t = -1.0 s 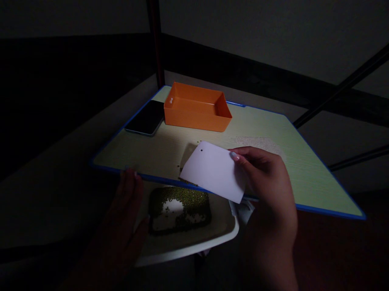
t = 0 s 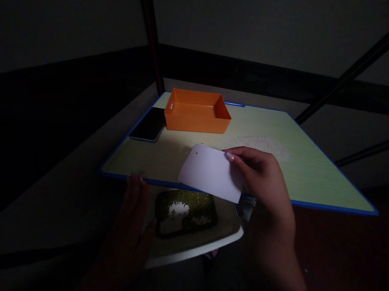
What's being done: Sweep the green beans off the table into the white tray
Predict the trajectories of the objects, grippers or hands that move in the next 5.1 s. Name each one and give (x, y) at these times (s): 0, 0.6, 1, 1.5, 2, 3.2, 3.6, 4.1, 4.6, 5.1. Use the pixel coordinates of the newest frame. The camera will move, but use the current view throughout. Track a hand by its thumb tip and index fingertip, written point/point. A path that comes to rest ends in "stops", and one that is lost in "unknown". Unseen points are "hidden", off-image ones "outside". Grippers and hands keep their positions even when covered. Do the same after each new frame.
white plastic scraper: (211, 172) (264, 157) (257, 164) (233, 147) (212, 141) (211, 162) (215, 182) (219, 175) (209, 169) (214, 172)
small pile of green beans: (194, 168) (204, 161) (204, 161) (204, 161) (203, 161) (182, 168) (179, 167) (181, 166) (180, 167) (177, 169)
right hand: (227, 156)/(220, 156) (292, 148)/(287, 147) (279, 151)/(273, 152) (254, 141)/(246, 139) (232, 133)/(225, 132) (234, 152)/(231, 150) (234, 168)/(231, 169) (237, 161)/(234, 164) (227, 157)/(224, 158) (234, 159)/(231, 157)

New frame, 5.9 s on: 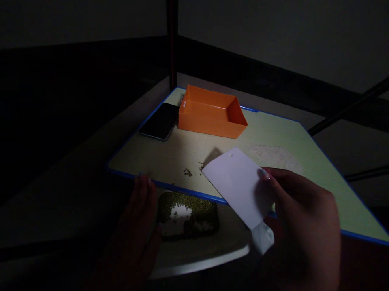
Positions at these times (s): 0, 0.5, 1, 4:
white plastic scraper: (239, 186) (234, 187) (223, 178) (273, 180)
small pile of green beans: (188, 172) (188, 172) (189, 172) (214, 175)
right hand: (261, 176)/(256, 172) (256, 177)/(251, 172) (245, 168)/(240, 164) (306, 171)/(300, 172)

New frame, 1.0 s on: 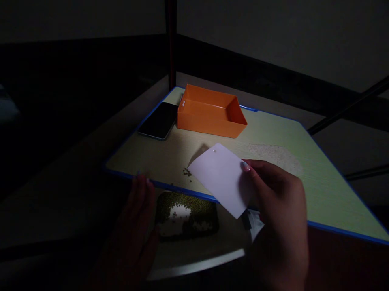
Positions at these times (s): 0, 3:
white plastic scraper: (222, 178) (273, 180)
small pile of green beans: (187, 172) (213, 175)
right hand: (244, 168)/(239, 164) (306, 171)/(300, 172)

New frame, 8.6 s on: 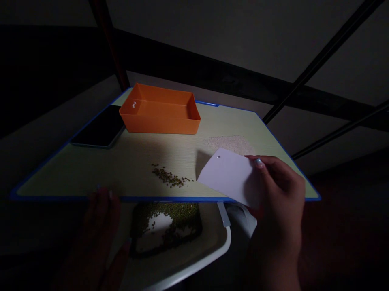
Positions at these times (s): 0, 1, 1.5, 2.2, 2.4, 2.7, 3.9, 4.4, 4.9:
white plastic scraper: (231, 176) (219, 176) (221, 179) (222, 180) (216, 184) (224, 177) (225, 183) (224, 181) (216, 182)
right hand: (255, 164)/(249, 160) (244, 162)/(237, 160) (245, 165)/(238, 164) (245, 164)/(240, 161) (239, 167)/(234, 165) (248, 161)/(243, 160) (247, 165)/(242, 163) (245, 164)/(240, 162) (239, 164)/(233, 160)

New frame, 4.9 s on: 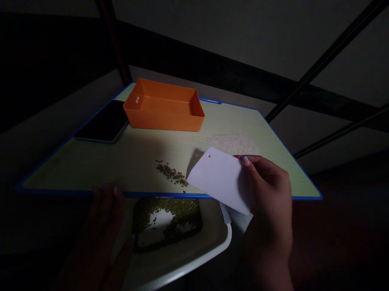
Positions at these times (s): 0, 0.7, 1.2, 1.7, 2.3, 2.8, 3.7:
right hand: (244, 161)/(237, 157) (244, 162)/(237, 158) (243, 163)/(237, 159) (242, 164)/(236, 159) (242, 166)/(236, 161) (245, 167)/(239, 167) (240, 167)/(234, 166)

